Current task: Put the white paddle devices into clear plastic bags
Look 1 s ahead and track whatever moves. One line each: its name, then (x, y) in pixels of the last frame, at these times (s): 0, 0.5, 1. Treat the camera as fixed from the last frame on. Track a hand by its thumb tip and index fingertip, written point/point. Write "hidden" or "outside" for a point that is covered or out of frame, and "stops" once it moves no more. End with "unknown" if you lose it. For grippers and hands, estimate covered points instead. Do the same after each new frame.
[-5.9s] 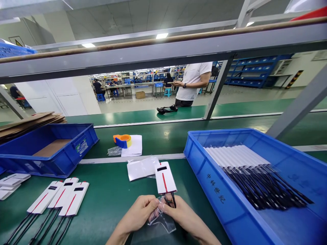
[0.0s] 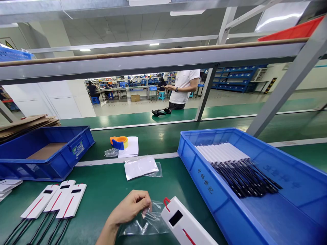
clear plastic bag: (145, 221) (145, 222) (155, 230)
left hand: (152, 197)/(148, 212) (153, 198)/(149, 215) (160, 205)/(154, 223)

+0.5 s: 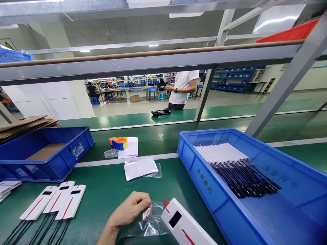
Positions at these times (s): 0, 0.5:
clear plastic bag: (145, 223) (154, 231)
left hand: (153, 199)/(149, 216) (160, 206)/(154, 224)

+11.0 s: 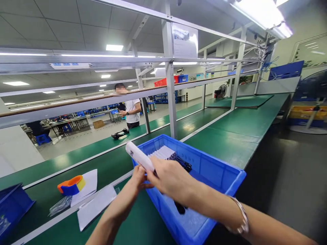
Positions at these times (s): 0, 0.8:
left hand: (143, 167)/(151, 164) (145, 159)/(142, 166)
right hand: (147, 170)/(149, 170) (138, 175)/(138, 173)

